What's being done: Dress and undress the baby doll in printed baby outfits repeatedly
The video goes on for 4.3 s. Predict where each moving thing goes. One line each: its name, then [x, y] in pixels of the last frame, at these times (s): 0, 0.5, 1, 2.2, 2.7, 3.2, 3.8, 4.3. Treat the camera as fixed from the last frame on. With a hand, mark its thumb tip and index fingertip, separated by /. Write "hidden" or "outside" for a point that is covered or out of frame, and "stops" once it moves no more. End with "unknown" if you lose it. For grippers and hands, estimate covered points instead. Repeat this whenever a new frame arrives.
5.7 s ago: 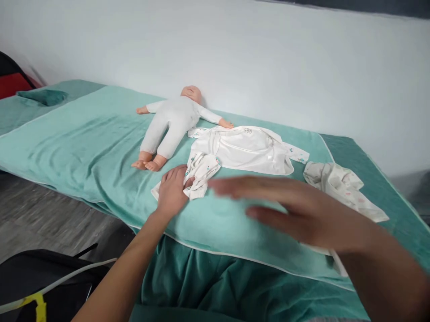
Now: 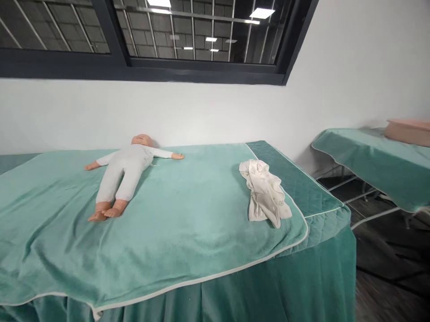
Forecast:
printed baby shirt: [263, 183] [263, 183] [261, 185] [197, 161] [189, 177] [181, 191] [189, 187] [186, 174]
printed baby pants: [269, 207] [269, 207] [269, 207] [269, 207] [248, 204] [256, 195] [264, 186] [264, 186]

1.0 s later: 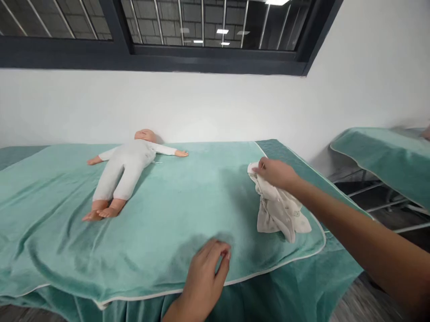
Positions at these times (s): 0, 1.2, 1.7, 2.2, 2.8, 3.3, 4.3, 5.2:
printed baby shirt: [272, 190] [200, 162] [189, 180] [180, 196] [189, 191] [187, 176] [204, 193] [206, 182]
printed baby pants: [282, 219] [282, 219] [256, 212] [266, 201] [276, 190] stops
right hand: [256, 170]/[260, 171] [217, 120]/[215, 117] [246, 187]/[240, 181] unknown

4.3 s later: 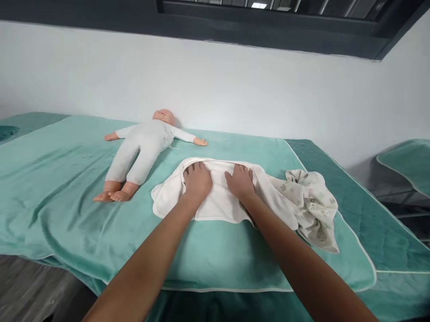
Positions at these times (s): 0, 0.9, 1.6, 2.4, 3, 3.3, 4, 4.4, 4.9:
printed baby shirt: [220, 191] [223, 176] [224, 170] [212, 172] [214, 172] [213, 172] [216, 170] [219, 171] [221, 172]
left hand: [208, 171]/[204, 166] [215, 153]/[207, 147] [215, 171]/[210, 163] [204, 193]/[210, 191] [197, 187]/[197, 176] [182, 185]/[173, 175] [179, 188]/[170, 183] [189, 185]/[189, 175] [181, 186]/[181, 179]
right hand: [228, 172]/[235, 165] [230, 155]/[238, 150] [232, 163]/[236, 157] [213, 159]/[213, 153] [217, 176]/[219, 165] [219, 175]/[219, 166] [219, 176]/[220, 165] [219, 177]/[219, 165] [224, 174]/[224, 165]

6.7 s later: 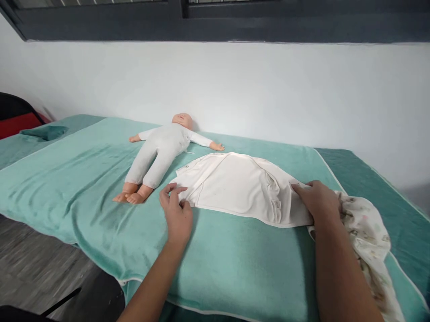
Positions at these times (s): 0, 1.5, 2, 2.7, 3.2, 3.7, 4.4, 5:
printed baby shirt: [241, 186] [239, 185] [238, 185] [239, 185] [235, 184] [233, 183] [234, 185] [231, 187]
left hand: [183, 203]/[187, 189] [184, 198]/[189, 192] [184, 198]/[189, 192] [184, 198]/[189, 191] [183, 198]/[190, 191] [213, 207]/[219, 205] [212, 203]/[210, 210] [208, 201]/[205, 211]
right hand: [294, 184]/[303, 185] [262, 186]/[259, 180] [258, 184]/[253, 176] [246, 188]/[256, 178] [234, 171]/[243, 163] [237, 176]/[249, 168] [234, 205]/[243, 190] [251, 215]/[256, 228]

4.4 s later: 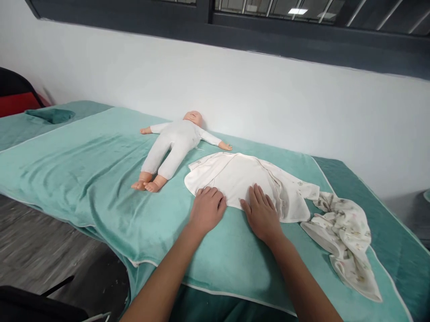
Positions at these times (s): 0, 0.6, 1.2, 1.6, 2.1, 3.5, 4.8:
baby doll: [179, 138] [179, 138] [179, 138] [179, 138] [185, 137] [245, 176] [252, 178]
printed baby shirt: [242, 182] [239, 184] [239, 184] [239, 184] [239, 184] [239, 184] [219, 184]
left hand: [224, 196]/[221, 203] [220, 194]/[217, 203] [204, 183]/[203, 192] [160, 145]/[157, 141] [176, 130]/[182, 140] [229, 170]/[234, 174] [213, 156]/[213, 158]
right hand: [243, 200]/[250, 187] [259, 209]/[263, 221] [256, 198]/[254, 196] [210, 133]/[215, 134] [192, 115]/[195, 121] [212, 160]/[214, 155] [221, 156]/[231, 159]

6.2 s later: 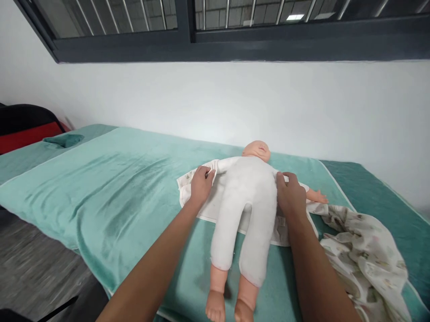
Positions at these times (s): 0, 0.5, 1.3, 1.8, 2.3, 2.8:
baby doll: [249, 188] [237, 185] [238, 190] [236, 191] stops
printed baby shirt: [212, 197] [208, 190] [230, 186] [220, 189] stops
left hand: [213, 171]/[212, 175] [225, 147]/[224, 154] [237, 188]/[239, 190] [190, 186]/[185, 170] [174, 175]/[175, 163] [165, 183]/[169, 168]
right hand: [278, 172]/[280, 173] [256, 170]/[262, 164] [254, 172]/[261, 167] [255, 173]/[261, 167] [255, 174]/[260, 168] [288, 181]/[288, 177]

